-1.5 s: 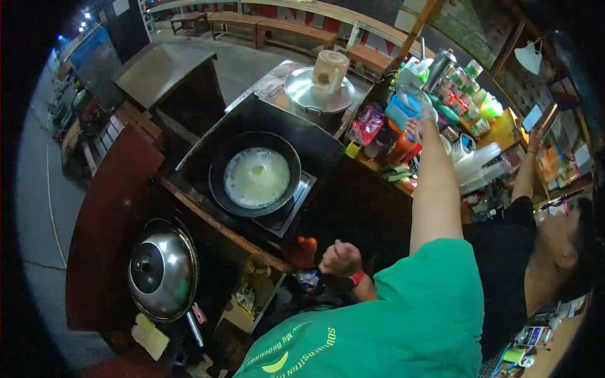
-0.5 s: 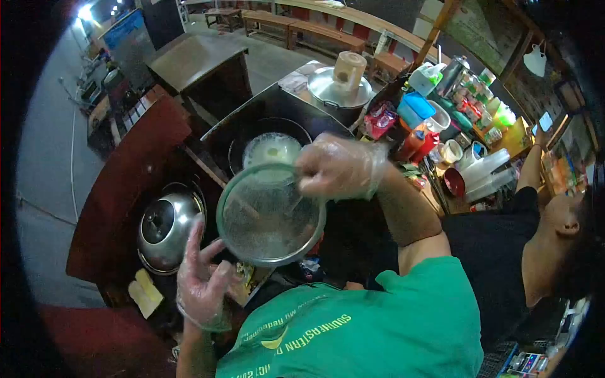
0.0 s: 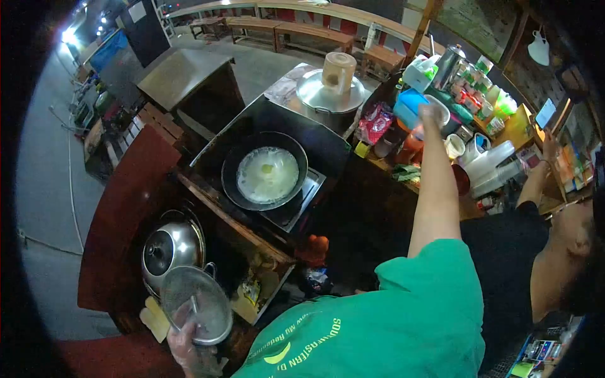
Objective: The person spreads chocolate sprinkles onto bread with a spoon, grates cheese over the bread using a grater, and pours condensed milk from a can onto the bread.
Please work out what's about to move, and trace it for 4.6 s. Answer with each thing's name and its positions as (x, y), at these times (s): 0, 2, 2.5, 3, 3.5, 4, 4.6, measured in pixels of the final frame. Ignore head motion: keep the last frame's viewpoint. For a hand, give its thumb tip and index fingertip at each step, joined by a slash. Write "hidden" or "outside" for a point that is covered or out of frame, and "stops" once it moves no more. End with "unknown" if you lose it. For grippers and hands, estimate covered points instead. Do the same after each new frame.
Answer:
round metal mesh strainer: (197, 304) outside outside outside outside (238, 338) (302, 286)
blue square lidded container: (410, 108) outside outside stops
left hand: (193, 323)/(190, 308) outside outside outside outside (243, 348)/(237, 339) (244, 351)/(239, 343)
right hand: (419, 101)/(420, 103) outside outside outside outside (246, 338)/(251, 333) (312, 266)/(311, 262)

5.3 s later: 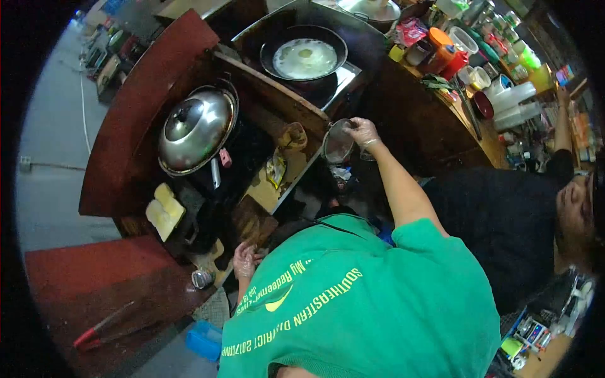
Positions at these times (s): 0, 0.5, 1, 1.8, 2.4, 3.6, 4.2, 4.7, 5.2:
clear jar of chocolate sprinkles: (422, 50) (422, 50) (422, 50) (430, 52) (425, 56) (444, 36) (454, 22) (423, 5) (310, 164)
round orange lid: (441, 39) (441, 39) (441, 39) (439, 34) (435, 35) (455, 18) (465, 3) outside (239, 145)
left hand: (251, 246)/(244, 240) (247, 242)/(243, 237) (261, 230)/(263, 229) (268, 219)/(267, 222) (274, 215)/(271, 218) (279, 225)/(275, 227) (277, 224)/(273, 225) (264, 238)/(260, 236) (243, 264)/(238, 255)
right hand: (343, 127)/(346, 122) (393, 118)/(398, 115) (450, 43)/(458, 45) (440, 33)/(449, 30) (431, 40)/(438, 35) (447, 16)/(450, 7) (459, 2)/outside outside (277, 185)/(165, 136)

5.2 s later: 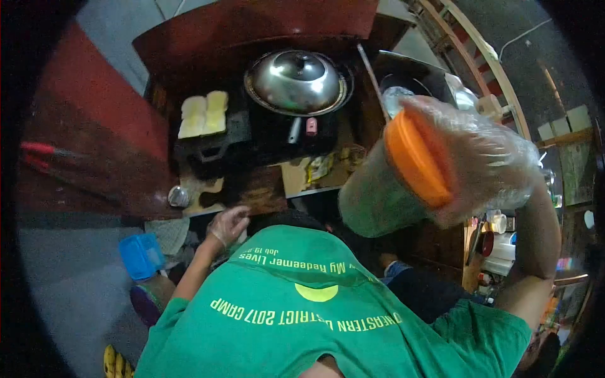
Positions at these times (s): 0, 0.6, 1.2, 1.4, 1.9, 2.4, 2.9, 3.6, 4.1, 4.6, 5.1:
clear jar of chocolate sprinkles: (383, 194) (238, 206) (238, 202) (240, 203) (259, 197) (265, 188) (299, 211) (311, 207) (300, 190) (346, 176) (354, 164)
round orange lid: (419, 158) (222, 194) (226, 187) (227, 188) (238, 185) (254, 175) (291, 220) (311, 198) (259, 154) (258, 183) (252, 191)
pink plastic spoon: hidden hidden hidden hidden hidden hidden hidden hidden (310, 180) (361, 167) (373, 157)
left hand: (244, 220)/(245, 209) (230, 187)/(247, 181) (223, 190)/(223, 185) (219, 187)/(218, 181) (252, 200)/(250, 158) (253, 193)/(255, 152) (266, 234)/(310, 185) (314, 211)/(291, 141) (231, 139)/(249, 121) (240, 170)/(255, 171) (230, 174)/(223, 168)
right hand: (434, 205)/(410, 105) (246, 208)/(238, 163) (241, 193)/(235, 160) (244, 195)/(235, 165) (264, 200)/(269, 162) (280, 174)/(265, 186) (303, 171)/(279, 178) (326, 186)/(305, 181) (336, 183)/(315, 175) (372, 174)/(342, 161) (375, 158)/(347, 145)

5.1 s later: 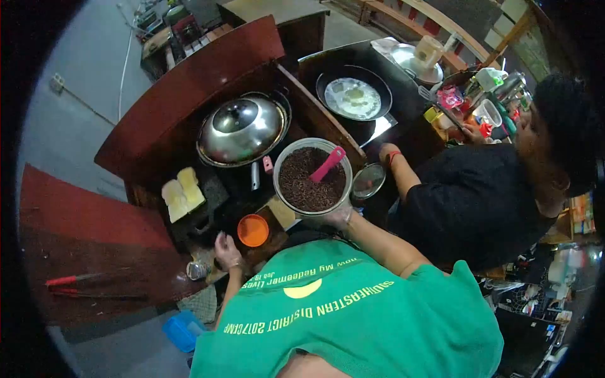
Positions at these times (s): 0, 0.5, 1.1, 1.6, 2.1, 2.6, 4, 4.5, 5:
clear jar of chocolate sprinkles: (313, 180) (283, 213) (263, 231) (245, 222) (231, 220) (230, 219) (279, 223) (254, 216) (227, 224)
pink plastic spoon: (327, 164) (286, 185) (241, 238) (220, 235) (202, 221) (171, 200) (171, 179) (152, 192) (199, 235)
left hand: (226, 234)/(218, 231) (263, 188)/(265, 172) (238, 231)/(233, 225) (205, 224)/(207, 225) (183, 217)/(189, 223) (157, 203)/(162, 205) (162, 182)/(163, 182) (135, 202)/(142, 200) (186, 234)/(186, 235)
right hand: (329, 165)/(299, 167) (296, 180)/(271, 180) (275, 200)/(256, 211) (266, 200)/(250, 208) (251, 201)/(234, 213) (248, 200)/(232, 212) (282, 206)/(267, 209) (269, 197)/(247, 205) (248, 203)/(231, 214)

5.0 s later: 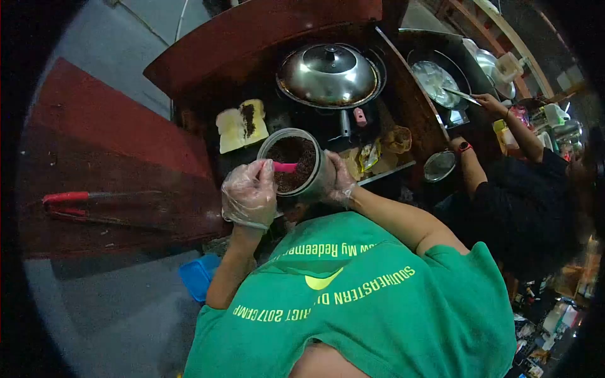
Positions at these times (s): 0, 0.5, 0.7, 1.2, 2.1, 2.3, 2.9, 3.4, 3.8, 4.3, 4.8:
clear jar of chocolate sprinkles: (298, 166) (296, 162) (299, 162) (331, 174) (354, 180) (359, 182) (347, 176) (336, 170) (326, 166) (307, 167) (303, 157)
pink plastic spoon: (284, 167) (269, 159) (253, 139) (240, 132) (234, 106) (235, 105) (240, 102) (224, 95) (324, 156) (281, 156) (234, 125)
left hand: (267, 162)/(265, 163) (248, 152)/(253, 158) (231, 137)/(236, 140) (226, 131)/(229, 133) (225, 102)/(224, 105) (225, 102)/(223, 104) (230, 98)/(228, 100) (210, 99)/(214, 103) (312, 151)/(306, 151) (259, 145)/(263, 150) (215, 123)/(220, 127)
right hand: (329, 149)/(305, 157) (328, 149)/(302, 157) (329, 148)/(303, 156) (352, 152)/(329, 154) unknown

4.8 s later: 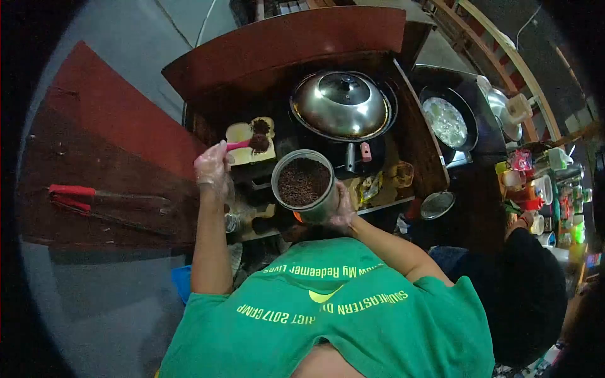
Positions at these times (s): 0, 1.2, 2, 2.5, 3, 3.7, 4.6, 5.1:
clear jar of chocolate sprinkles: (306, 184) hidden hidden hidden hidden hidden (323, 202) (341, 205)
pink plastic spoon: (244, 145) (240, 152) (252, 132) (247, 118) (244, 128) (237, 128) (260, 155) (246, 138)
left hand: (226, 141)/(231, 144) (227, 148)/(230, 152) (242, 129)/(241, 133) (238, 113)/(237, 115) (233, 125)/(231, 127) (225, 130)/(225, 133) (237, 150)/(242, 153) (237, 134)/(235, 138)

